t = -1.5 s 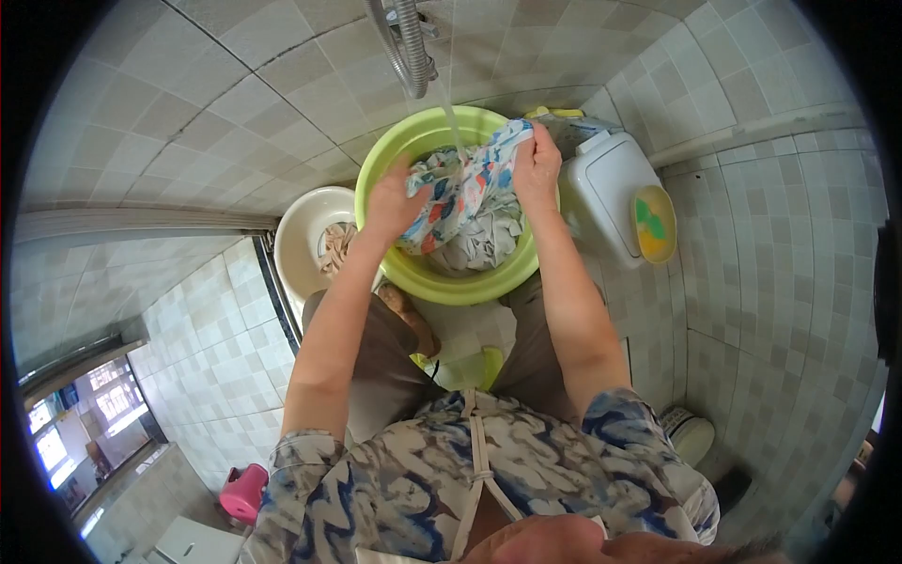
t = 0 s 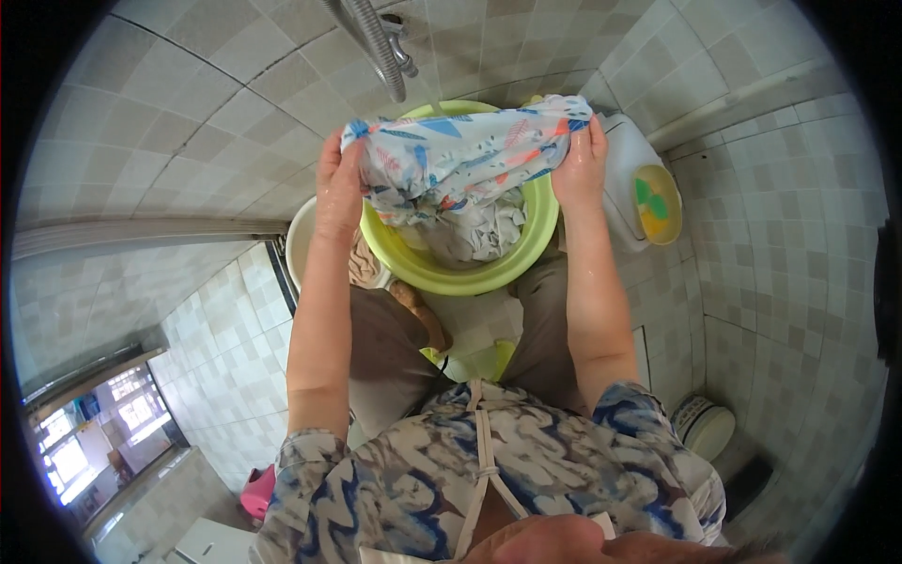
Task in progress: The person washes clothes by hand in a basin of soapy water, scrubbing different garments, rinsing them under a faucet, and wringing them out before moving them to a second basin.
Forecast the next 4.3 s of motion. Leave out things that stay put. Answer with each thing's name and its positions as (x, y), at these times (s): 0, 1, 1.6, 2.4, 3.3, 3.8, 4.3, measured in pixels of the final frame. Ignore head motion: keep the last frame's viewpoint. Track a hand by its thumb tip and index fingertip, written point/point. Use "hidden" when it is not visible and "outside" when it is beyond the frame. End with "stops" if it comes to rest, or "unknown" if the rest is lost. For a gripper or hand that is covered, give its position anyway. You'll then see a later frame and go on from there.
white garment with blue and orange print: (458, 158) (428, 152) (443, 124) (454, 168) (452, 168) (430, 165) (465, 164)
left hand: (365, 139)/(370, 130) (331, 128)/(348, 123) (308, 109)/(325, 80) (436, 195)/(431, 180) (452, 191)/(445, 196) (443, 194)/(436, 199) (444, 190)/(437, 198)
right hand: (577, 114)/(556, 104) (544, 141)/(531, 132) (563, 115)/(567, 88) (442, 208)/(442, 170) (509, 147)/(509, 140) (461, 191)/(458, 150) (495, 158)/(492, 161)

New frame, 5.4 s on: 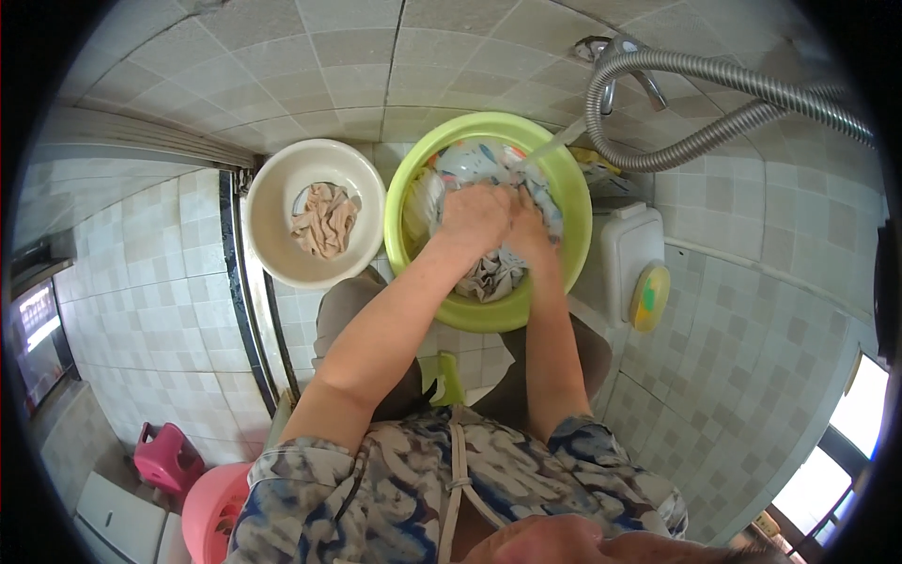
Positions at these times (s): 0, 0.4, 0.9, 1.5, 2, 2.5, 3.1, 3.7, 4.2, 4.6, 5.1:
white garment with blue and orange print: (486, 169) (490, 178) (547, 219) (484, 174) (500, 172) (530, 208) (493, 176) (495, 175) (532, 237) (520, 162) (504, 176)
left hand: (500, 215)/(502, 198) (496, 219)/(485, 217) (511, 167)/(509, 176) (513, 219)/(506, 191) (497, 220)/(484, 210) (492, 152)/(496, 173) (512, 203)/(502, 175) (494, 208)/(479, 203) (505, 165)/(509, 174) (531, 196)/(517, 163) (507, 200)/(489, 186)
right hand: (501, 221)/(512, 190) (510, 196)/(511, 186) (592, 208)/(572, 192) (546, 202)/(554, 180) (503, 208)/(506, 206) (561, 215)/(556, 205) (547, 209)/(561, 190) (507, 189)/(517, 182) (559, 234)/(552, 228) (572, 198)/(581, 180) (524, 182)/(528, 168)

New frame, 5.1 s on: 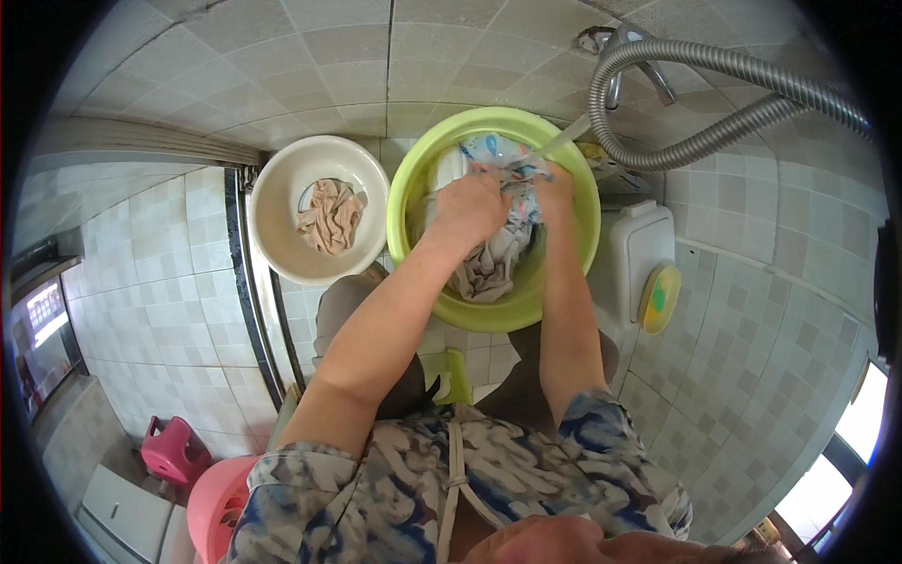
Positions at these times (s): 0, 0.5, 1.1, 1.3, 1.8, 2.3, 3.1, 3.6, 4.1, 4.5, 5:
white garment with blue and orange print: (507, 172) (544, 230) (558, 222) (562, 220) (503, 195) (293, 209) (343, 221) (326, 215) stops
light gray garment: (489, 268) (489, 268) (489, 268) (489, 268) (489, 268) (489, 268) (484, 233) (500, 254) (572, 274) (504, 211) (484, 186)
left hand: (509, 197)/(491, 182) (538, 175)/(549, 189) (533, 179)/(540, 183) (531, 181)/(537, 187) (490, 157)/(506, 153) (260, 183)/(272, 181) (320, 193)/(312, 200) (321, 190)/(315, 173) (471, 225)/(458, 193) (440, 243)/(462, 178) (436, 207)/(446, 181)
right hand: (528, 177)/(532, 163) (567, 248)/(561, 216) (597, 207)/(571, 185) (602, 204)/(590, 186) (539, 174)/(534, 157) (322, 234)/(341, 176) (499, 241)/(510, 221) (512, 251)/(515, 241) (602, 224)/(611, 208) (497, 220)/(508, 169) (478, 192)/(478, 173)

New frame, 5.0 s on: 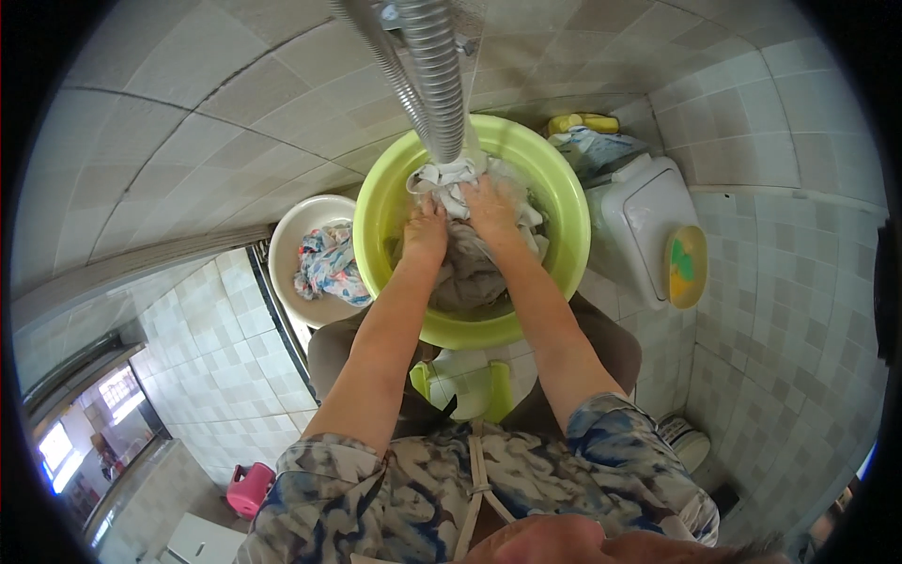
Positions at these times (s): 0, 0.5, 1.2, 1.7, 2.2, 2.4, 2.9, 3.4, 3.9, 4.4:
light gray garment: (459, 200) (460, 204) (463, 197) (460, 199) (441, 225) (454, 205) (474, 210) (478, 212) (456, 212) (469, 207)
left hand: (435, 230)/(438, 202) (428, 227)/(425, 219) (445, 234)/(447, 217) (441, 220)/(439, 202) (417, 175)/(450, 171) (439, 181)/(450, 174) (459, 229)/(449, 182) (427, 175)/(443, 183) (425, 178)/(442, 173) (465, 213)/(452, 193)
right hand: (469, 205)/(462, 186) (473, 219)/(470, 190) (483, 206)/(480, 185) (490, 213)/(485, 197) (438, 251)/(423, 228) (482, 187)/(481, 168) (474, 229)/(473, 185) (473, 196)/(476, 195) (470, 183)/(478, 184) (477, 210)/(481, 173)

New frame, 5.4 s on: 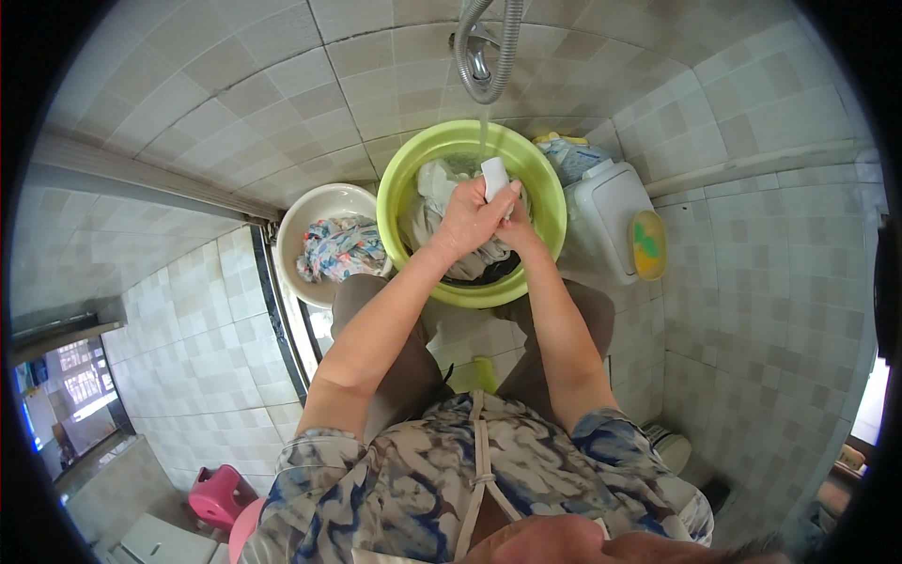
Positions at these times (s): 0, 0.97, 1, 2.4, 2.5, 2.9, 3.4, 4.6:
light gray garment: (465, 211) (450, 199) (452, 195) (464, 195) (454, 200) (461, 199) (533, 162) (466, 187)
left hand: (512, 185)/(507, 202) (406, 146)/(417, 148) (399, 145)/(410, 145) (481, 249)/(469, 242) (478, 246)/(465, 239) (467, 240)/(455, 238) (510, 209)/(477, 169) (475, 226)/(471, 214)
right hand: (475, 213)/(482, 185) (504, 187)/(509, 186) (515, 179)/(520, 178) (476, 232)/(474, 209) (466, 230)/(467, 207) (476, 209)/(475, 191) (612, 139)/(616, 125) (483, 197)/(503, 170)

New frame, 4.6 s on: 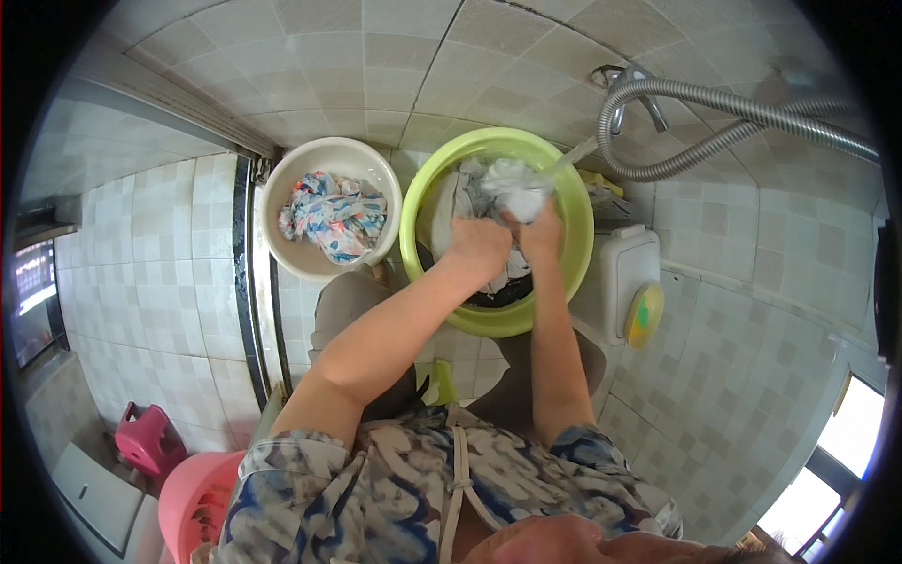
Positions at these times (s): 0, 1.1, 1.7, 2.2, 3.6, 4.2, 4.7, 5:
light gray garment: (500, 200) (526, 213) (472, 205) (519, 193) (501, 226) (561, 236) (566, 244) (539, 248)
left hand: (501, 250)/(500, 234) (528, 191)/(532, 185) (519, 254)/(506, 247) (506, 237)/(490, 229) (612, 126)/(648, 101) (495, 198)/(499, 215) (533, 232)/(542, 227) (520, 205)/(558, 227)
right hand: (511, 215)/(541, 194) (544, 236)/(564, 215) (506, 211)/(506, 183) (566, 198)/(577, 173) (564, 205)/(565, 210) (615, 285)/(616, 262) (651, 250)/(635, 233) (604, 226)/(565, 200)

